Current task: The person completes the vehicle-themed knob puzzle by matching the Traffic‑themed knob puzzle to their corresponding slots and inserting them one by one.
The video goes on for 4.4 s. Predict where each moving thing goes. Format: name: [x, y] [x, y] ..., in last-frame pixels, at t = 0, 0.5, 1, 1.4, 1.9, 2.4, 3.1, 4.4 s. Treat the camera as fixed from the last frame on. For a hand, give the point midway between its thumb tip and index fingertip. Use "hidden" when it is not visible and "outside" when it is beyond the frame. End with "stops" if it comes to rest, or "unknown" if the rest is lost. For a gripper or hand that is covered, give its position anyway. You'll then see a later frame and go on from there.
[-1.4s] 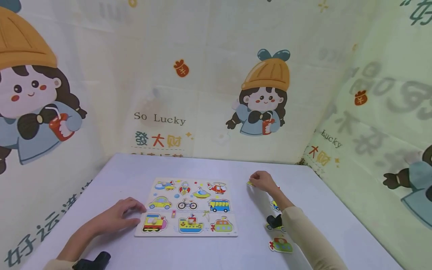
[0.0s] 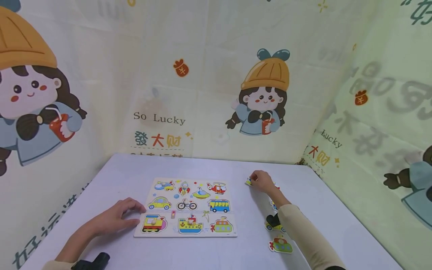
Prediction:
yellow flying saucer puzzle piece: [250, 182] [245, 183] [236, 183] [228, 184] [216, 188] [206, 192] [201, 195] [201, 195]
right hand: [252, 182] [245, 183] [235, 184] [228, 184] [216, 188] [206, 192] [200, 194] [198, 193]

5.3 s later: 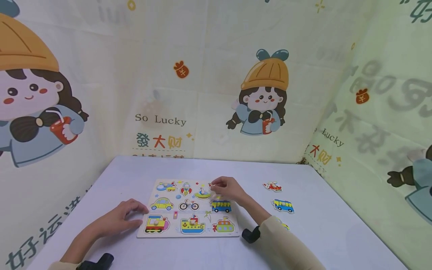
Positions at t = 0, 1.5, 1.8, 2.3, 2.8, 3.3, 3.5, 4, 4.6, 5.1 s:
red helicopter puzzle piece: [273, 187] [273, 187] [273, 187] [273, 187] [272, 186] [272, 186] [271, 186] [271, 186] [269, 184] [262, 184]
right hand: [211, 188] [254, 182] [262, 181] [270, 181] [274, 182] [273, 185] [273, 186] [273, 186] [272, 183] [264, 183]

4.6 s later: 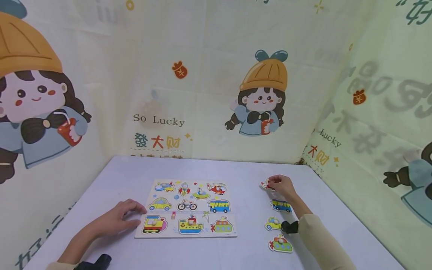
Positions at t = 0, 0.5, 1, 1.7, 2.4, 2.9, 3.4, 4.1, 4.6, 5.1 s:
red helicopter puzzle piece: [267, 185] [260, 185] [254, 185] [244, 185] [232, 184] [225, 186] [219, 187] [217, 188] stops
right hand: [271, 184] [262, 183] [256, 184] [245, 183] [232, 182] [226, 182] [219, 184] [215, 185] stops

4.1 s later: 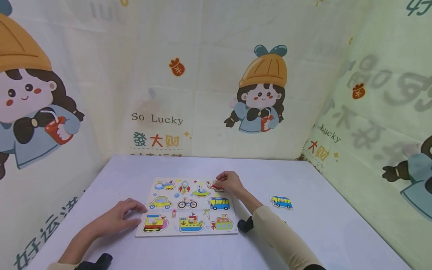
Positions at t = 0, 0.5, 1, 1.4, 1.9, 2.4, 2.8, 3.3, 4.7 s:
right hand: [215, 183] [215, 184] [215, 185] [217, 183] [219, 184] [223, 187] [232, 188] [245, 190] [273, 196]

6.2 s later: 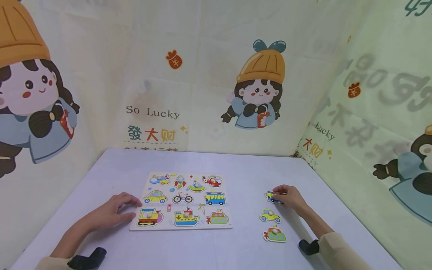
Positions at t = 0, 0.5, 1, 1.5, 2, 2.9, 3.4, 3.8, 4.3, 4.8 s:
blue and yellow bus puzzle piece: [274, 197] [275, 196] [270, 196] [260, 196] [249, 201] [235, 202] [227, 199] [222, 199] [217, 199] [215, 199]
right hand: [275, 197] [276, 194] [270, 194] [260, 194] [248, 199] [232, 200] [224, 196] [219, 198] [214, 199] [212, 198]

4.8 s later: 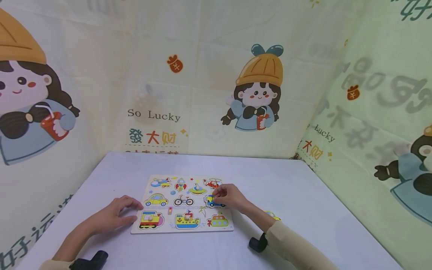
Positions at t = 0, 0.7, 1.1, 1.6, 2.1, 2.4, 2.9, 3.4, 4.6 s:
right hand: [213, 200] [212, 200] [215, 197] [216, 202] [220, 205] [229, 205] [242, 207] [253, 209] [271, 216]

